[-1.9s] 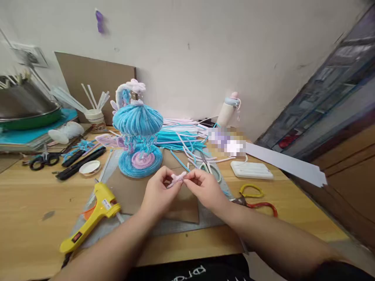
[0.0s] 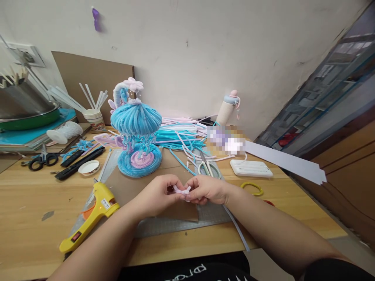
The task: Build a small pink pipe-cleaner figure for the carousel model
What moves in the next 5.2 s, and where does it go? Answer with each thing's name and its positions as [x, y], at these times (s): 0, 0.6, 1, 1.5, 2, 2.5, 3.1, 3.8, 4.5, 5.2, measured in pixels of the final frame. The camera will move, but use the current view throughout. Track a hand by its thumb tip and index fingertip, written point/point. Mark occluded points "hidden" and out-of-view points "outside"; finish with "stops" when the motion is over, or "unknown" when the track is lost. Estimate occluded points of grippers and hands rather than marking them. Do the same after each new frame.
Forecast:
small pink pipe-cleaner figure: [182, 190] [175, 183] [179, 181] [178, 180] [182, 185] [178, 177] [180, 180] [181, 181] [182, 181] [171, 178]
left hand: [188, 196]/[185, 196] [181, 177]/[178, 181] [180, 180]/[180, 176] [185, 181]/[179, 179] [184, 183]/[180, 184] [179, 174]/[177, 176] [180, 174]/[177, 176] [184, 176]/[181, 178] [187, 179]/[183, 182] [174, 170]/[174, 175]
right hand: [185, 200]/[186, 199] [186, 186]/[181, 189] [191, 180]/[187, 181] [183, 179]/[186, 181] [184, 185]/[186, 187] [183, 182]/[183, 176] [184, 180]/[182, 179] [184, 182]/[184, 183] [183, 180]/[187, 180] [206, 145]/[205, 150]

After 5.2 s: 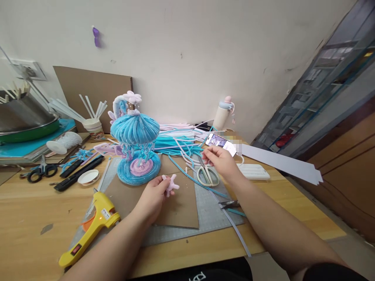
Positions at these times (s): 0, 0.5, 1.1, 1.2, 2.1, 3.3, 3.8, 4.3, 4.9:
long pale pink pipe cleaner: hidden hidden hidden hidden hidden hidden hidden [174, 125] [198, 132]
bent pale pink pipe cleaner: [181, 151] [181, 152] [177, 143] [178, 144] [178, 145] hidden hidden hidden hidden
right hand: [204, 152]/[203, 156] [179, 151]/[181, 153] [179, 138]/[178, 138] [181, 138]/[181, 139] [191, 170]/[194, 168] [167, 151]/[168, 153] [174, 125]/[175, 123] [174, 127]/[176, 127] [197, 127]/[194, 128]

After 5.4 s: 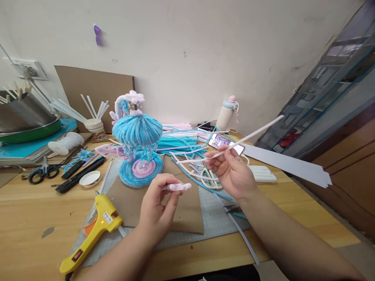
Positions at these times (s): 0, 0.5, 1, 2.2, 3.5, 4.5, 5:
small pink pipe-cleaner figure: [178, 187] [180, 185] [183, 186] [184, 187] [179, 181] [189, 193] [189, 192]
long pale pink pipe cleaner: [241, 140] [193, 175] [198, 175] [196, 171] [201, 175] [204, 185] [204, 185]
left hand: [177, 192]/[179, 185] [183, 183]/[178, 186] [182, 181]/[184, 182] [189, 191]/[187, 188] [174, 186]/[176, 182] [188, 193]/[187, 194] [188, 194]/[185, 191]
right hand: [226, 150]/[220, 151] [185, 189]/[187, 187] [187, 184]/[189, 185] [186, 189]/[188, 189] [193, 171]/[191, 197] [195, 191]/[189, 191] [197, 191]/[190, 192]

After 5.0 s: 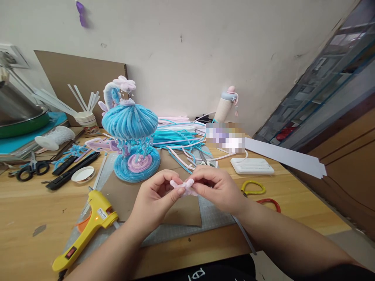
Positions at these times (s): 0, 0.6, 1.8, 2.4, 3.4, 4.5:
small pink pipe-cleaner figure: [186, 187] [188, 187] [188, 191] [182, 193] [188, 197] [187, 193]
long pale pink pipe cleaner: [202, 180] [204, 177] [209, 180] [212, 182] [205, 172] [217, 171]
left hand: [184, 189]/[182, 186] [186, 191]/[183, 191] [188, 188]/[184, 188] [185, 192]/[180, 191] [188, 200]/[187, 199] [186, 197]/[189, 193]
right hand: [193, 186]/[187, 187] [191, 185]/[192, 185] [191, 185]/[191, 184] [194, 207]/[181, 204] [207, 178]/[198, 181] [194, 196]/[188, 195]

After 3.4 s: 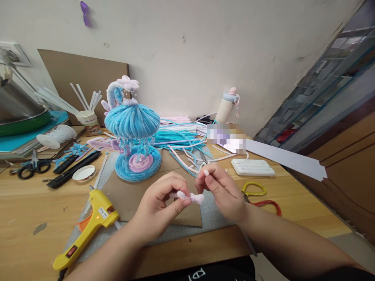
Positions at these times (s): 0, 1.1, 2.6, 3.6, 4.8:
small pink pipe-cleaner figure: [190, 197] [189, 193] [181, 182] stops
long pale pink pipe cleaner: [207, 173] [220, 171] [221, 172] [221, 173] [217, 169]
left hand: [190, 200]/[189, 199] [188, 197]/[191, 193] [188, 185]/[185, 183] [186, 185]/[183, 183] [182, 181]/[177, 181]
right hand: [209, 178]/[200, 181] [196, 196]/[190, 195] [189, 184]/[187, 187] [187, 184]/[186, 186] [185, 186]/[183, 183]

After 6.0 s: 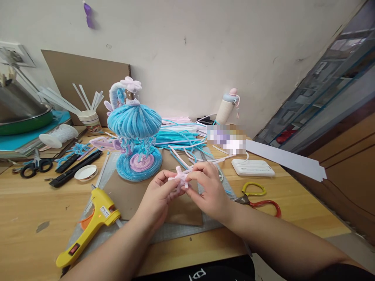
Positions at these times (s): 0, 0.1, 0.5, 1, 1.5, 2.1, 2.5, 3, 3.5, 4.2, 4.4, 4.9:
left hand: [181, 177]/[176, 179] [181, 177]/[177, 179] [183, 178]/[178, 180] [183, 178]/[179, 184] stops
right hand: [188, 185]/[186, 181] [190, 185]/[185, 182] [189, 184]/[187, 185] [187, 187]/[187, 187] [187, 188]/[187, 190] [189, 186]/[192, 190] [187, 186]/[188, 182] stops

